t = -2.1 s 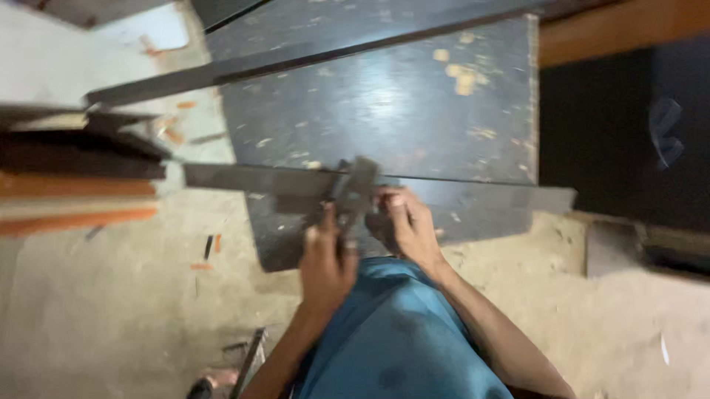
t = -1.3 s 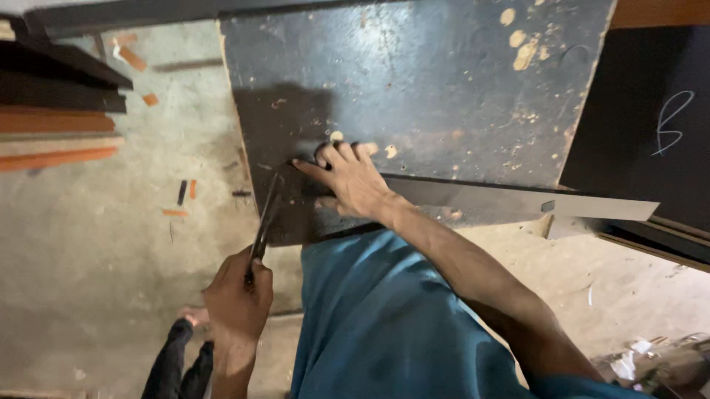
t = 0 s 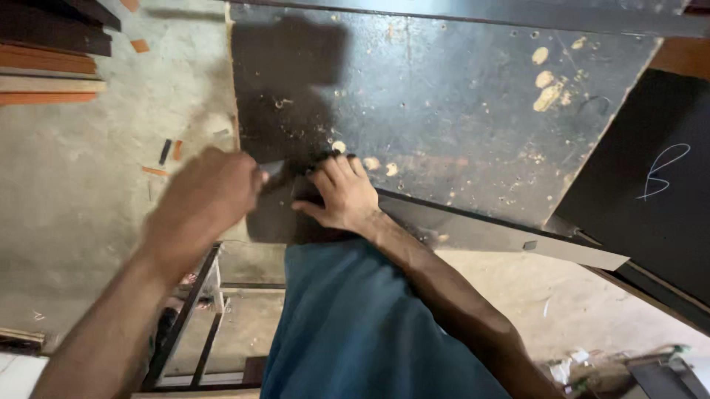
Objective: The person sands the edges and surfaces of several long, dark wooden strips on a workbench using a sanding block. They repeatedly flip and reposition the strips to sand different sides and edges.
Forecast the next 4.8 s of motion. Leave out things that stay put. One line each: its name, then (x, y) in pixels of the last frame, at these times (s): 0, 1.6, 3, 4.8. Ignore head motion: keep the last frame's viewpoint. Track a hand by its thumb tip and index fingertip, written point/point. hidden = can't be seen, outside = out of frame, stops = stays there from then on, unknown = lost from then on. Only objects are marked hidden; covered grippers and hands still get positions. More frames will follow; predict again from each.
long dark wooden strip: (466, 231) (546, 164) (469, 188) hidden
slotted metal blade with red end: (266, 172) hidden (378, 263) (697, 142)
left hand: (269, 180)/(259, 192) (578, 127)/(617, 143) (351, 235)/(368, 199) unknown
right hand: (301, 204)/(313, 169) (450, 238)/(464, 229) (380, 213)/(402, 223) outside

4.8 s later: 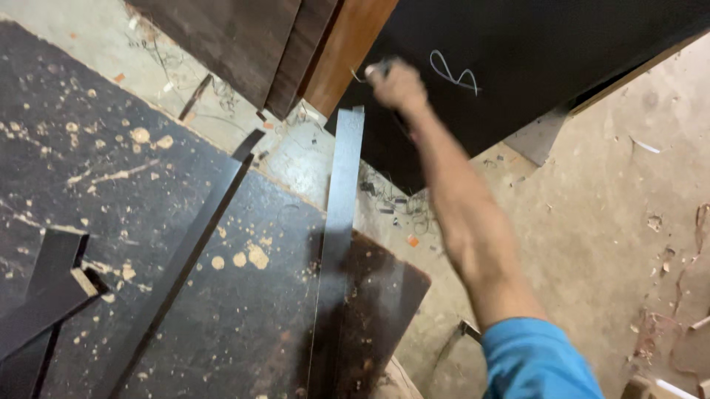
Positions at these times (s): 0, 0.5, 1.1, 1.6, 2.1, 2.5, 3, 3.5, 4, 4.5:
long dark wooden strip: hidden hidden (333, 253) (331, 318) (327, 362) (322, 374) (329, 366) outside outside outside
slotted metal blade with red end: (390, 98) (405, 73) (370, 195) (361, 347) (369, 370) outside outside outside outside outside
right hand: (368, 72)/(393, 67) (392, 106)/(397, 107) (355, 232)/(352, 228) (337, 369)/(349, 361) outside outside outside outside outside outside

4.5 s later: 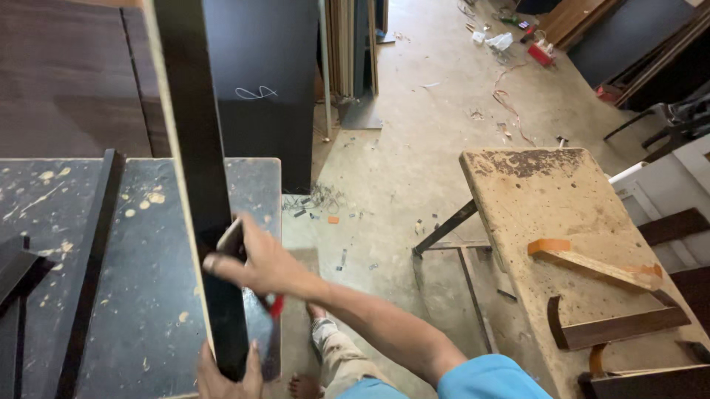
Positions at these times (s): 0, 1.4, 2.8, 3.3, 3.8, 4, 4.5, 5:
long dark wooden strip: (202, 166) (216, 239) hidden (218, 235) (221, 267) (227, 282) (236, 294) (236, 294)
slotted metal blade with red end: (251, 269) (304, 304) (192, 109) (195, 137) (260, 277) (261, 267) (258, 253) (298, 309)
left hand: (261, 339)/(219, 330) (277, 330)/(236, 323) unknown
right hand: (225, 276)/(244, 236) (238, 290)/(254, 269) (191, 118)/(200, 118) (197, 170)/(201, 168) (256, 310)/(260, 304) (259, 308)/(263, 301) (254, 286)/(262, 279) (281, 338)/(286, 330)

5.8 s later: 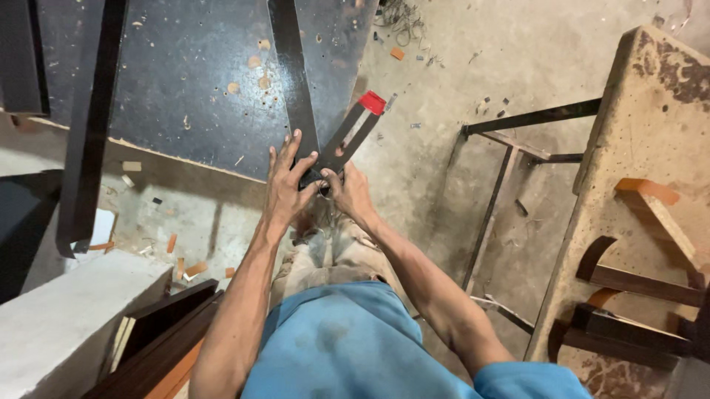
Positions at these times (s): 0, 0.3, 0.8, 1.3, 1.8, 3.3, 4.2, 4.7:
long dark wooden strip: (291, 67) (287, 53) (289, 55) (286, 39) outside outside outside outside
slotted metal blade with red end: (349, 136) (340, 130) (365, 125) (248, 163) (215, 115) stops
short dark wooden strip: outside outside outside outside outside outside (306, 129) (312, 54)
left hand: (323, 185)/(316, 154) (325, 182)/(315, 151) (307, 185)/(309, 172) (266, 166)/(267, 169) (99, 154)/(60, 156) outside/(27, 44) (240, 121)/(251, 88) (149, 148)/(105, 131)
right hand: (327, 166)/(338, 141) (326, 165)/(331, 150) (348, 175)/(351, 169) (323, 202)/(324, 196) (337, 166)/(336, 164) (325, 165)/(359, 138) (309, 150)/(315, 104) (306, 86)/(330, 50)

